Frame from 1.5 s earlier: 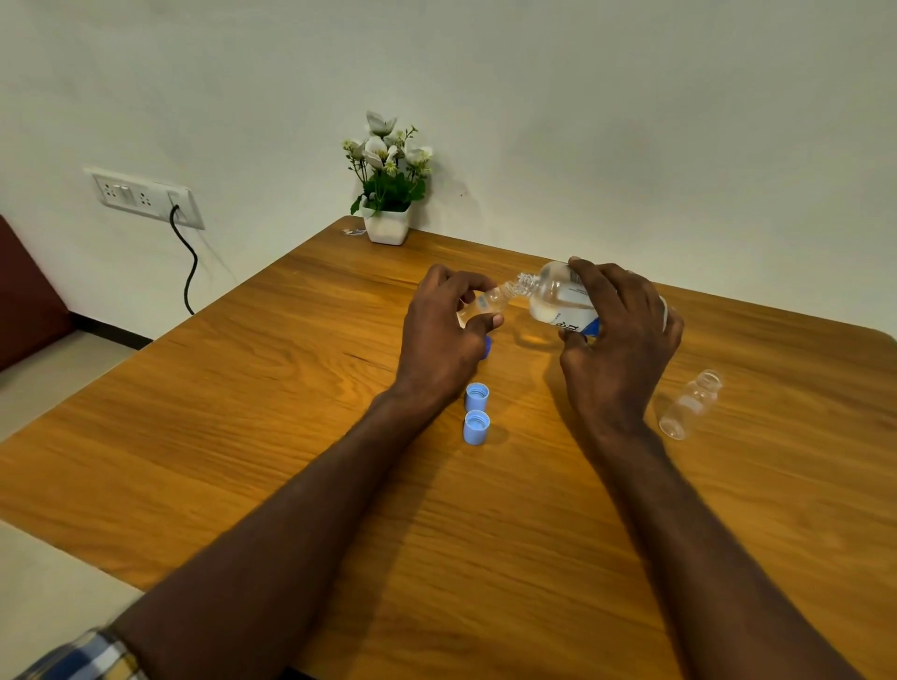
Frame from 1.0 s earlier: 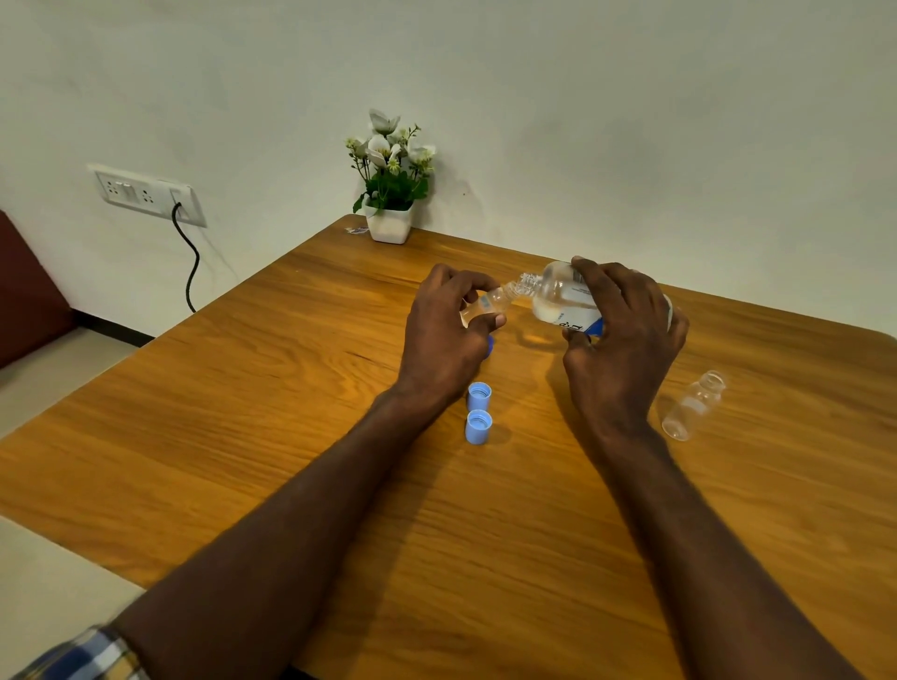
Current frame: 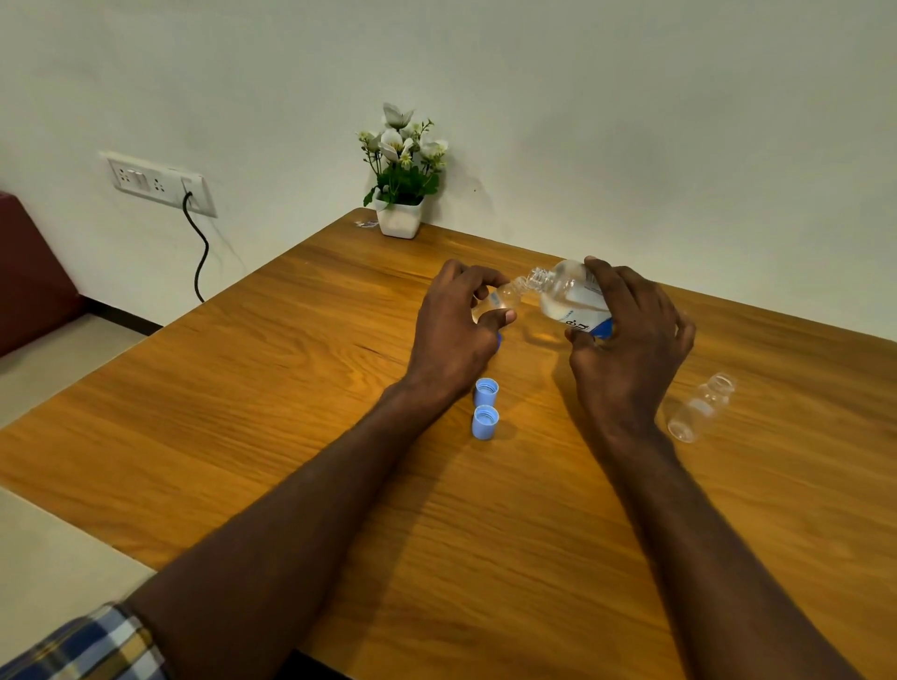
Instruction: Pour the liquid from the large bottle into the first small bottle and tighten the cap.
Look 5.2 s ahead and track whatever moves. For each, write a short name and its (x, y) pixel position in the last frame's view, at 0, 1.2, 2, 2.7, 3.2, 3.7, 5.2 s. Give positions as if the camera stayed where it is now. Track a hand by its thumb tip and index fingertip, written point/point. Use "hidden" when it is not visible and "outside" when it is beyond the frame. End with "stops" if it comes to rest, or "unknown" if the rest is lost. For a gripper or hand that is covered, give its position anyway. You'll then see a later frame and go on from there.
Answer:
small clear bottle with label: (500, 297) (502, 293) (477, 285) (479, 289) (489, 289) (525, 321) (525, 329)
light blue cap: (485, 391) (485, 391) (485, 391) (480, 401) (513, 329) (581, 279) (546, 296)
left hand: (511, 312)/(504, 282) (513, 304)/(500, 278) (484, 294)/(478, 273) (484, 299)/(480, 277) (497, 297)/(489, 280) (533, 326)/(530, 301) (532, 331)/(539, 305)
right hand: (571, 330)/(603, 262) (557, 313)/(624, 276) (511, 386)/(465, 369) (496, 411)/(461, 381) (507, 340)/(520, 316) (570, 287)/(591, 265) (549, 301)/(559, 279)

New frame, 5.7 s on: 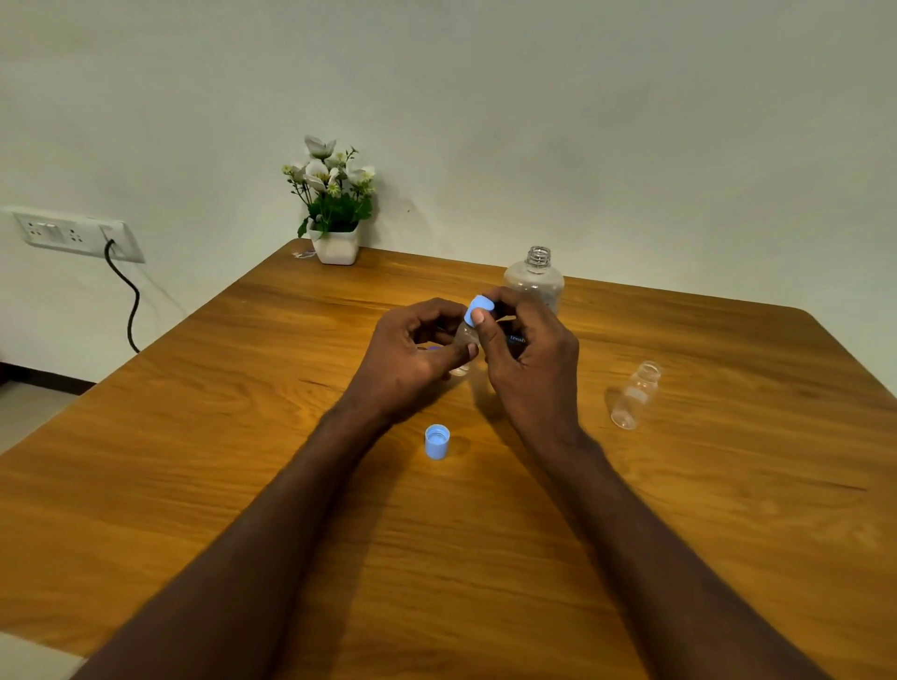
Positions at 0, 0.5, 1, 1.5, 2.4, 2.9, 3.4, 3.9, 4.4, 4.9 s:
small clear bottle with label: (465, 342) (467, 343) (466, 343) (467, 345) (467, 348) (464, 347) (465, 345) (477, 336) (473, 324) (484, 327)
light blue cap: (479, 308) (480, 312) (479, 310) (480, 311) (481, 316) (478, 315) (479, 315) (500, 305) (497, 299) (504, 299)
left hand: (473, 344)/(477, 319) (474, 346)/(478, 316) (474, 345)/(479, 316) (474, 344)/(479, 320) (474, 343)/(484, 328) (468, 344)/(481, 333) (467, 342)/(480, 332) (475, 335)/(489, 334) (471, 329)/(481, 303) (481, 334)/(492, 300)

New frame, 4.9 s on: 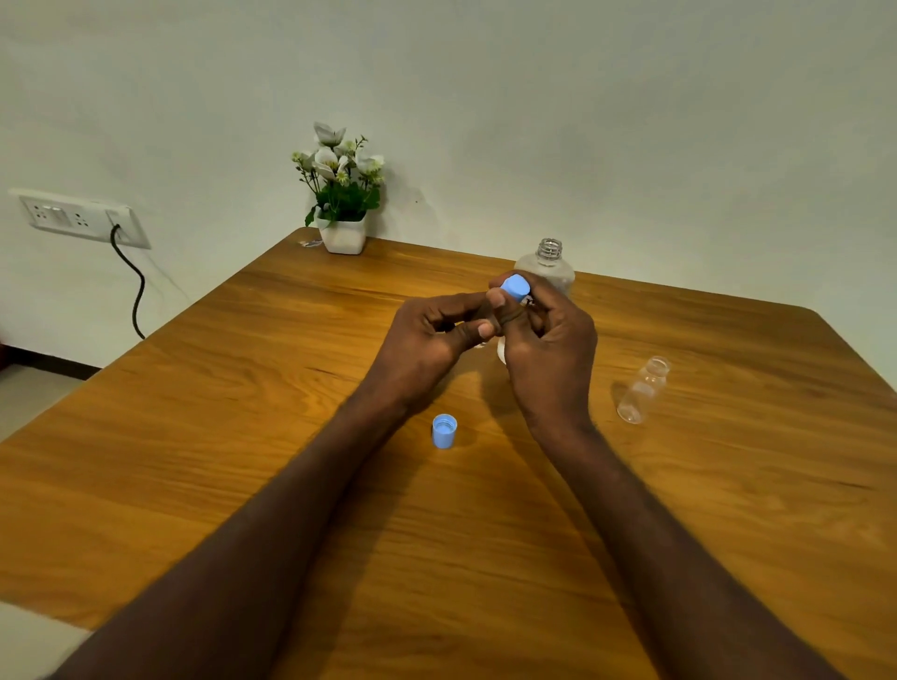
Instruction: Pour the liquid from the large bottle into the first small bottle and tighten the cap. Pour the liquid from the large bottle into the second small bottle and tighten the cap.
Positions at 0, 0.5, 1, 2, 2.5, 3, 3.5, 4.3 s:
large clear Renu bottle: (540, 294) (540, 294) (540, 294) (552, 300) (699, 201) (777, 308) (738, 323) (697, 333)
small clear bottle with label: (492, 317) (468, 369) stops
small clear bottle: (643, 391) (643, 391) (643, 391) (643, 391) (643, 391) (643, 391) (619, 336) (619, 323)
light blue cap: (514, 289) (475, 334) stops
left hand: (490, 324)/(501, 290) (419, 327)/(431, 345) (431, 356)/(437, 376) (404, 341)/(414, 318) (480, 308)/(490, 276) (669, 417)/(638, 333) (644, 351)/(619, 325) (636, 336)/(624, 300)
right hand: (502, 290)/(502, 279) (453, 332)/(472, 333) (446, 336)/(479, 310) (522, 309)/(578, 274) (657, 214)/(748, 171) (744, 297)/(837, 268) (691, 330)/(776, 281) (660, 355)/(716, 291)

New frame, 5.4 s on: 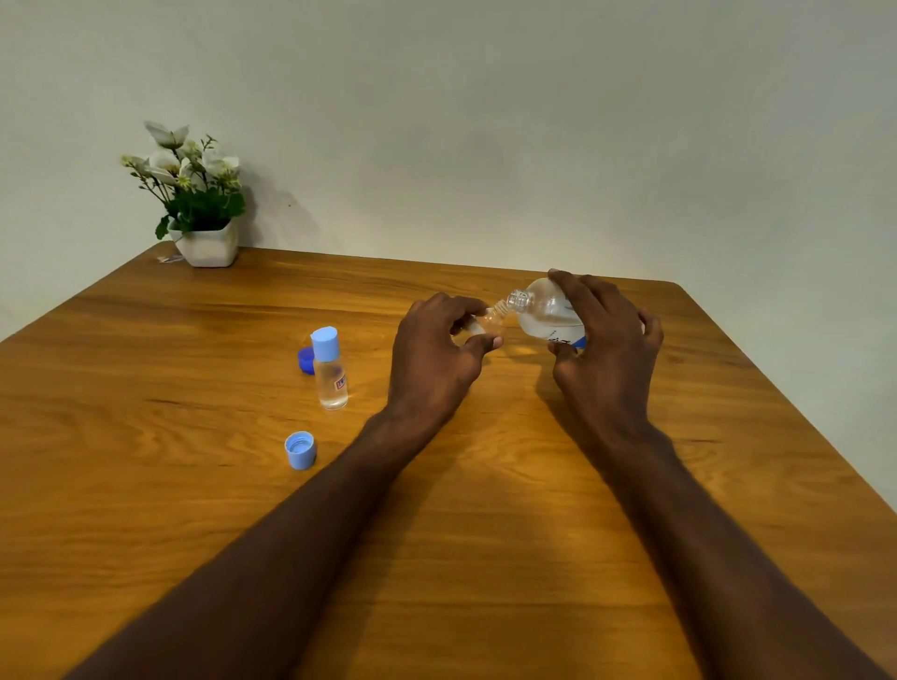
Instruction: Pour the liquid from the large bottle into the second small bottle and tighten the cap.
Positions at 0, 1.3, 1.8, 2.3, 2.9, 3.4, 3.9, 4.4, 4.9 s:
large clear Renu bottle: (572, 317) (581, 313) (581, 312) (580, 312) (548, 320) (544, 322) (549, 312) stops
small clear bottle: (484, 322) (485, 331) (484, 332) (486, 330) (490, 328) (489, 324) (492, 320) (401, 349) (233, 385)
left hand: (498, 334)/(483, 305) (502, 341)/(487, 312) (500, 342)/(487, 316) (503, 340)/(489, 316) (506, 331)/(494, 304) (506, 324)/(491, 299) (510, 320)/(491, 295) (421, 347)/(400, 321) (258, 382)/(244, 356)
right hand: (555, 347)/(566, 272) (571, 348)/(561, 272) (572, 347)/(561, 271) (562, 350)/(563, 272) (510, 334)/(560, 268) (514, 328)/(571, 272) (576, 324)/(601, 296) (472, 345)/(487, 341) (262, 469)/(286, 398)

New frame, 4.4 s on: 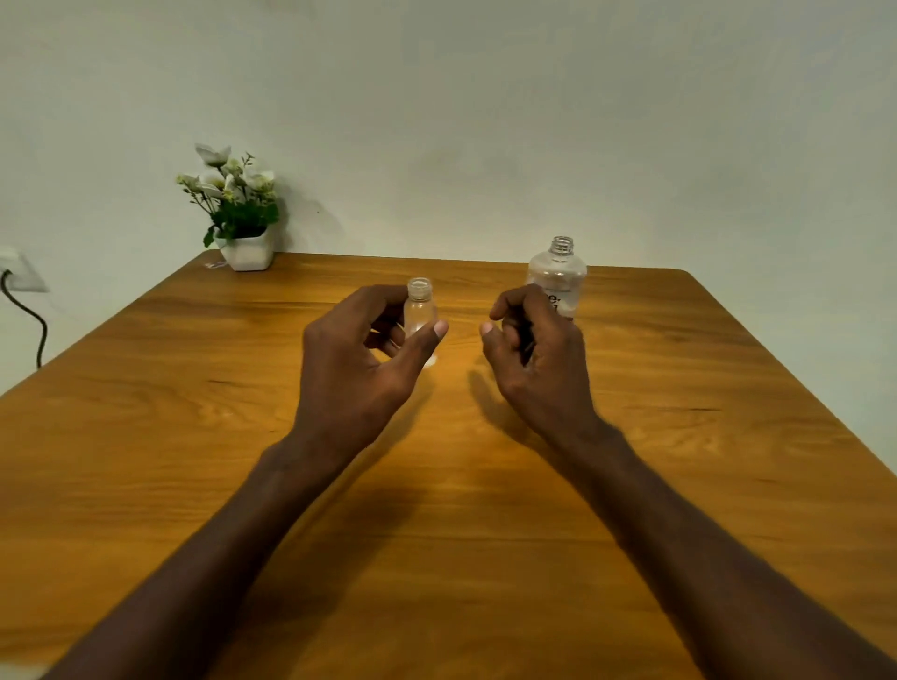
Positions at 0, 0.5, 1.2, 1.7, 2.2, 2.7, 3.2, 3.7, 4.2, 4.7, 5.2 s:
small clear bottle: (421, 320) (292, 355) (303, 355) (420, 352) (486, 314) (472, 317) (466, 322) (462, 320) stops
light blue cap: (338, 417) (338, 417) (374, 334) (484, 262) (484, 264) (484, 277) (471, 289) stops
left hand: (438, 319)/(420, 298) (303, 355)/(290, 334) (308, 355)/(301, 336) (431, 353)/(419, 324) (497, 310)/(496, 294) (483, 316)/(477, 302) (472, 315)/(471, 300) (463, 313)/(464, 298) stops
right hand: (483, 321)/(496, 317) (307, 429)/(325, 372) (347, 338)/(361, 310) (474, 261)/(478, 245) (494, 257)/(490, 250) (488, 273)/(481, 258) (470, 289)/(465, 263) (464, 301)/(469, 262) (464, 297)/(470, 275) stops

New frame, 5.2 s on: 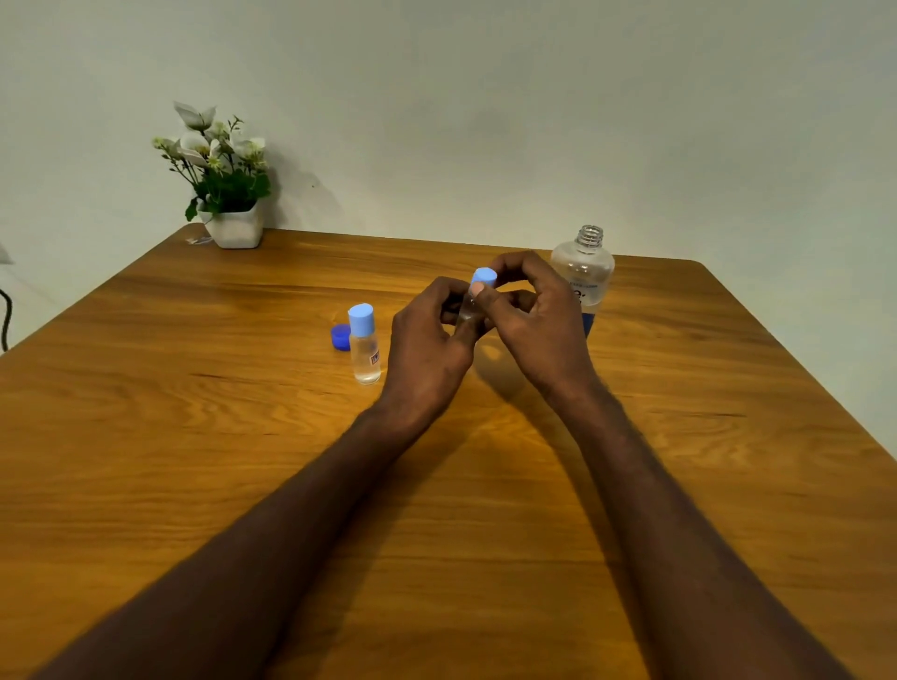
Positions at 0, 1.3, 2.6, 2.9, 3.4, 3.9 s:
small clear bottle: (471, 311) (478, 301) (480, 334) stops
light blue cap: (482, 280) (501, 271) (484, 297) stops
left hand: (480, 304)/(477, 290) (489, 304)/(496, 275) (475, 338)/(472, 309) (481, 340)/(470, 306) (528, 350)/(474, 244) (328, 249)/(350, 202)
right hand: (478, 283)/(490, 267) (497, 270)/(502, 262) (472, 293)/(479, 277) (463, 300)/(485, 261) (576, 271)/(629, 239) (537, 279)/(598, 253)

